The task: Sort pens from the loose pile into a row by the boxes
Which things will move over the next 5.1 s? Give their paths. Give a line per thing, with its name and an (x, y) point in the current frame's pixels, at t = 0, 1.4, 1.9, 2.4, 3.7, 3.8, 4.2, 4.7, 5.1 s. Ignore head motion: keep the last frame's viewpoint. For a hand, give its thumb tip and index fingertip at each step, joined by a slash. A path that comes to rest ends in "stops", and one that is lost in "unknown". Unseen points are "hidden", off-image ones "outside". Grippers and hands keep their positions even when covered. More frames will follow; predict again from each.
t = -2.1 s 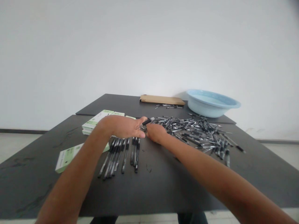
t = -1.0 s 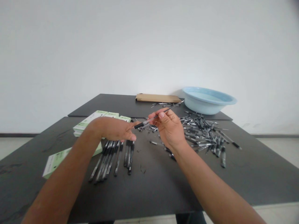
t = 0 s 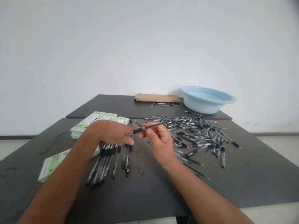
clear pen barrel with black grip: (136, 131) (135, 131) (133, 131) (136, 134) (142, 139) stops
thin pen ink refill: (152, 126) (141, 130) hidden hidden hidden hidden hidden hidden hidden
left hand: (134, 143)/(133, 141) (133, 144)/(129, 145) (133, 143)/(125, 147) (136, 145)/(128, 148) (140, 147)/(133, 150) unknown
right hand: (147, 130)/(146, 127) (147, 129)/(140, 126) (139, 135)/(136, 133) (191, 121)/(188, 121) (186, 133)/(183, 129) (187, 131)/(184, 129) (186, 129)/(183, 128) (179, 137)/(178, 134) (179, 137)/(178, 133)

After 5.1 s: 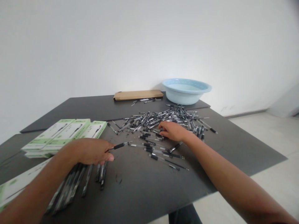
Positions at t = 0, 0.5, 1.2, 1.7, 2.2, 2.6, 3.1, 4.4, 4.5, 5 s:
clear pen barrel with black grip: (118, 146) (119, 147) (111, 141) (112, 141) (112, 143) (113, 142) (115, 144) stops
left hand: (113, 160)/(104, 163) (113, 158)/(105, 163) (106, 153)/(97, 158) (107, 153)/(98, 159) (105, 155)/(98, 160) (105, 155)/(98, 160) (108, 157)/(100, 162) (108, 156)/(99, 163) (109, 156)/(101, 163) (110, 158)/(103, 164)
right hand: (161, 135)/(159, 130) (160, 138)/(157, 135) (159, 136)/(157, 135) (156, 136)/(157, 135) (142, 124)/(138, 120) (151, 122)/(150, 124) (140, 126)/(140, 126) (142, 122)/(141, 121) (142, 123)/(141, 122) (130, 138)/(132, 136)

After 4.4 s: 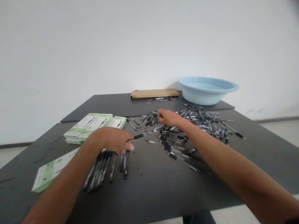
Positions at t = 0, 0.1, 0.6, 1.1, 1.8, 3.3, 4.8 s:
clear pen barrel with black grip: (137, 137) (138, 137) (139, 138) (141, 139) (141, 141) (141, 143) (143, 146)
small silver pen tip cone: hidden hidden (155, 132) (152, 135) (153, 138) (154, 140) (153, 143)
left hand: (133, 148)/(125, 153) (133, 148)/(126, 153) (134, 149)/(128, 155) (136, 151)/(127, 156) (135, 152)/(127, 157) (135, 153)/(127, 159) (136, 156)/(131, 161)
right hand: (161, 119)/(159, 118) (161, 120)/(160, 120) (156, 132)/(156, 131) (154, 138)/(153, 136) (150, 140)/(150, 139) (153, 146)/(152, 137) (152, 147)/(154, 145)

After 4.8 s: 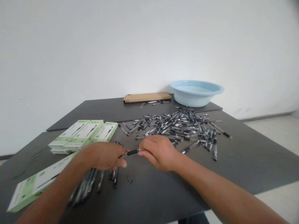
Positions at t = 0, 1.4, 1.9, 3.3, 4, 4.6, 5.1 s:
left hand: (124, 164)/(119, 170) (125, 167)/(124, 168) (124, 163)/(127, 158) (125, 160)/(127, 148) (124, 160)/(127, 151) (127, 162)/(130, 155) (126, 162)/(129, 156)
right hand: (139, 154)/(142, 152) (140, 155)/(142, 156) (143, 153)/(143, 153) (178, 120)/(179, 122) (176, 143)/(177, 140) (170, 165)/(169, 154) (171, 155)/(169, 147)

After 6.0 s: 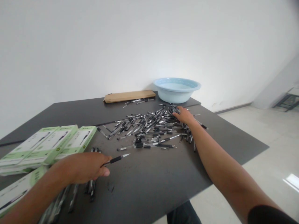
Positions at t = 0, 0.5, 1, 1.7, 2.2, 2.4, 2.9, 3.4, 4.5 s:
clear pen barrel with black grip: (114, 160) (115, 161) (115, 161) (117, 163) (118, 164) (119, 165) (121, 165) (122, 167) (122, 168)
small silver pen tip cone: (127, 155) (127, 155) (128, 156) (130, 158) (131, 159) (131, 160) (133, 162) (134, 163) (134, 164)
right hand: (174, 113)/(178, 107) (179, 115)/(177, 114) (168, 120)/(168, 115) (180, 115)/(180, 115) (178, 118)/(177, 117) (177, 115)/(176, 114) (172, 118)/(169, 118) (170, 119)/(168, 118) (173, 102)/(170, 105)

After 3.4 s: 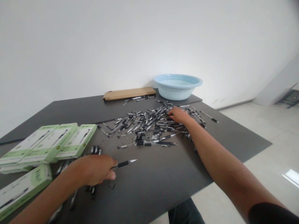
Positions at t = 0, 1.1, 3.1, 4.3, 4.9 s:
clear pen barrel with black grip: (122, 164) (122, 166) hidden (116, 156) (113, 158)
small silver pen tip cone: (134, 161) (135, 162) hidden (127, 152) hidden
clear pen cap with black clip: hidden (173, 100) (135, 142) (128, 151) (125, 153)
right hand: (171, 117)/(169, 115) (173, 99)/(170, 102) (134, 142)/(133, 147) (128, 156)/(127, 152) (126, 157)/(126, 157)

